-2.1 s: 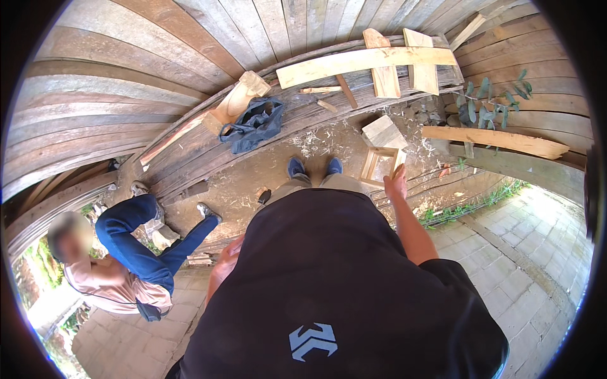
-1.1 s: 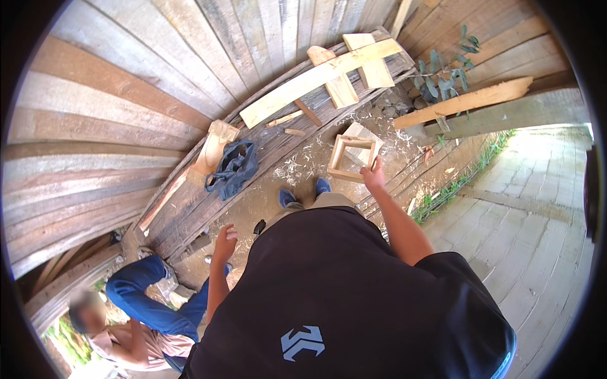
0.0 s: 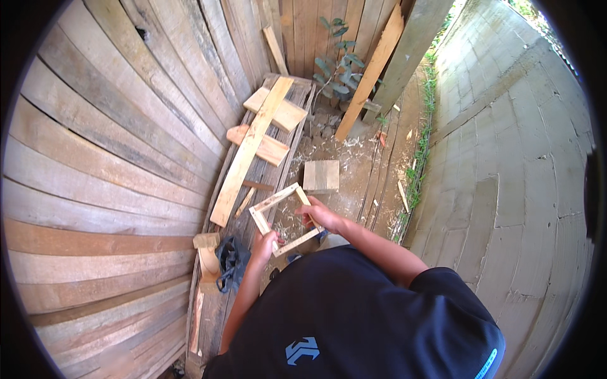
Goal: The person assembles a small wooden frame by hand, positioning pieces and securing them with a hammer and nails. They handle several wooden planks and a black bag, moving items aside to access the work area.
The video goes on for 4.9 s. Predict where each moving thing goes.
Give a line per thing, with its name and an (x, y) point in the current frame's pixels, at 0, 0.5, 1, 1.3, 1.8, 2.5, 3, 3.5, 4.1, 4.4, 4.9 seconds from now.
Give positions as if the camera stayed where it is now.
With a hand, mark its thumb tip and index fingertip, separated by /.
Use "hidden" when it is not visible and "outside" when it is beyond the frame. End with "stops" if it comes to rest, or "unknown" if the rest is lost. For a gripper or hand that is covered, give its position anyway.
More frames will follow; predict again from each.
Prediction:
small square wooden frame: (286, 220) (288, 212) (270, 195) (251, 196) (240, 209) (268, 251) (272, 263) (270, 266) (256, 268) (247, 271) (242, 284)
left hand: (274, 235)/(268, 223) (267, 210)/(270, 214) (241, 196)/(249, 199) (225, 199)/(230, 198) (226, 222)/(223, 215) (264, 267)/(263, 268) (267, 278)/(269, 279) (262, 283)/(265, 284) (246, 284)/(247, 281) (238, 286)/(242, 285) (234, 299)/(239, 298)
right hand: (297, 210)/(299, 203) (307, 207)/(302, 198) (289, 191)/(285, 179) (266, 186)/(262, 173) (251, 194)/(247, 186) (267, 233)/(268, 235) (270, 246)/(270, 246) (269, 249)/(266, 250) (254, 253)/(252, 251) (247, 256)/(246, 254) (239, 269)/(240, 267)

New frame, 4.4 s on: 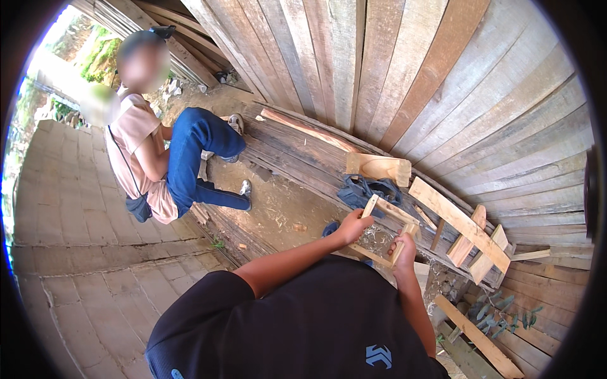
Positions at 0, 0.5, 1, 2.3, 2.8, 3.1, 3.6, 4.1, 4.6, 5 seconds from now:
small square wooden frame: (384, 231) (368, 222) (355, 207) (339, 207) (331, 197) (312, 180) (318, 168) (321, 164) stops
left hand: (372, 219)/(369, 220) (359, 211)/(355, 213) (347, 197)/(345, 199) (328, 210)/(329, 212) (319, 202)/(320, 205) (300, 189)/(300, 189) (305, 175)/(304, 164) (310, 170)/(309, 161) (305, 181)/(299, 174) (312, 212)/(314, 209)
right hand: (401, 236)/(398, 231) (390, 224)/(385, 220) (379, 213)/(377, 210) (353, 216)/(355, 221) (349, 209)/(355, 209) (366, 230)/(369, 229) (392, 315)/(397, 313) (376, 289)/(382, 283) (377, 301)/(383, 295) (378, 278)/(383, 272)

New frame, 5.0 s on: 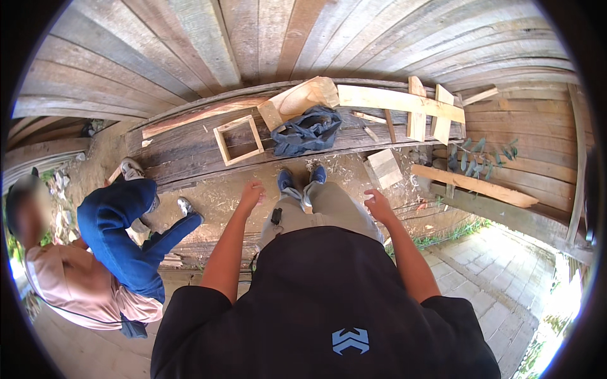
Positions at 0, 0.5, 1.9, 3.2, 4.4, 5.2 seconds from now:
long pale wooden plank: (406, 101) (406, 101) (406, 104) (418, 123) (413, 119) (412, 123)
left hand: (263, 189)/(261, 183) (248, 192)/(245, 187) (324, 189)/(313, 182) (358, 122)/(366, 98) (327, 125)/(319, 120) (337, 130)/(332, 128)
right hand: (367, 202)/(367, 192) (383, 184)/(380, 180) (386, 107)/(386, 107) (420, 127)/(413, 119) (402, 113)/(396, 117) (407, 128)/(405, 127)

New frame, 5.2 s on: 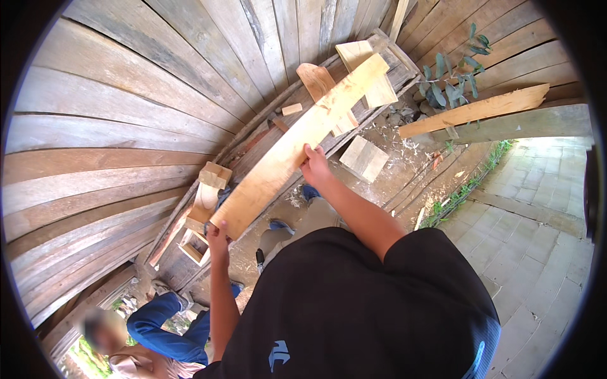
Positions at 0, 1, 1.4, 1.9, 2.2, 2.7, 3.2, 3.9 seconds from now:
long pale wooden plank: (303, 138) (410, 41) (314, 91) (284, 176) (267, 186) (259, 201) (275, 200) (268, 186)
left hand: (222, 220)/(225, 216) (236, 160)/(230, 149) (145, 174)/(162, 146) (168, 219)/(169, 215) (178, 243)/(183, 245) (189, 261)/(199, 265) (203, 258)/(213, 261) (194, 253)/(200, 250)
right hand: (306, 144)/(307, 142) (427, 136)/(421, 134) (413, 139)/(413, 149) (354, 124)/(364, 124) (316, 116)/(331, 120) (295, 136)/(307, 137) (311, 137)/(320, 137) (303, 127)/(311, 122)

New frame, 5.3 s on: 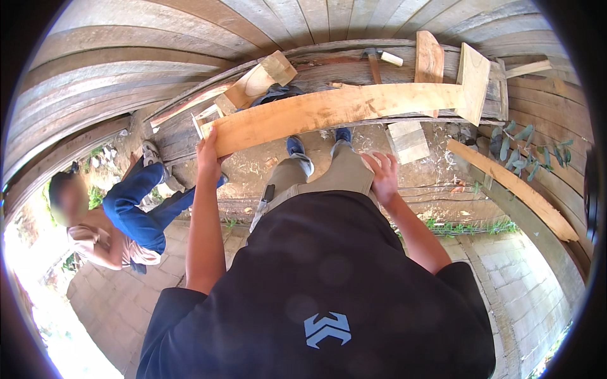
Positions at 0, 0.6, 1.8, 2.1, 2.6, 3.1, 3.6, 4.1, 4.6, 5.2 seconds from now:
long pale wooden plank: (341, 105) (335, 87) stops
dark blue smartphone: hidden (382, 213) (205, 200) (227, 235) (240, 251) (237, 243) hidden hidden hidden hidden
left hand: (215, 127)/(219, 130) (214, 101)/(216, 101) (205, 184)/(213, 184) (228, 226)/(231, 214) (243, 234)/(254, 232) (243, 224)/(253, 230) (245, 223)/(252, 221) (239, 225)/(238, 218) (240, 201)/(246, 199) (229, 230)/(225, 223)
right hand: (369, 177)/(366, 170) (399, 222)/(399, 216) (216, 213)/(213, 213) (221, 208)/(205, 214) (369, 156)/(362, 142) (352, 158)/(351, 146) (374, 154)/(374, 143) (368, 160)/(368, 149) (371, 158)/(372, 150) (378, 109)/(388, 106)

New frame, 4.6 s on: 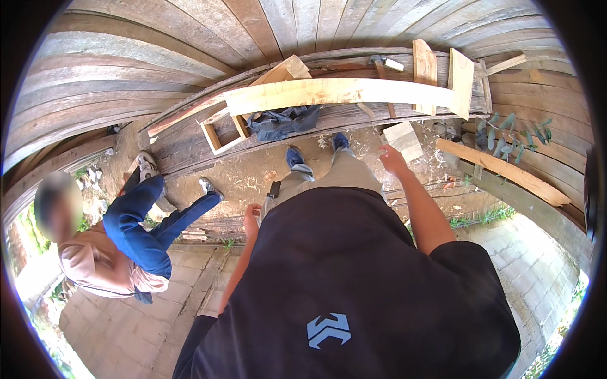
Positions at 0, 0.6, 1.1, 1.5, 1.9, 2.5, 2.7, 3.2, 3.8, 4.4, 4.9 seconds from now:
long pale wooden plank: (343, 91) (343, 91) (343, 91) (347, 87) (351, 90) (351, 93) (353, 97) (352, 98) (365, 99) (411, 83) (422, 95)
claw hammer with wooden handle: (382, 73) (382, 73) (385, 81) (396, 104) (424, 138) (470, 93) (437, 85) (342, 119) (412, 107) (474, 149) (442, 155)
left hand: (255, 210)/(260, 208) (246, 241)/(240, 235) (259, 169)/(242, 166) (241, 113)/(240, 118) (250, 121)/(247, 121) (248, 133)/(246, 124) (249, 129)/(244, 122) (251, 125)/(244, 123) (256, 126)/(257, 118) (347, 94)/(344, 91) (356, 113)/(350, 111)
right hand: (382, 156)/(381, 149) (381, 112)/(389, 109) (379, 101)/(384, 104) (393, 120)/(396, 121) (424, 162)/(429, 161) (453, 118)/(451, 122) (427, 112)/(426, 112) (360, 138)/(356, 127) (409, 135)/(406, 127) (460, 167)/(453, 163) (437, 182)/(432, 181)

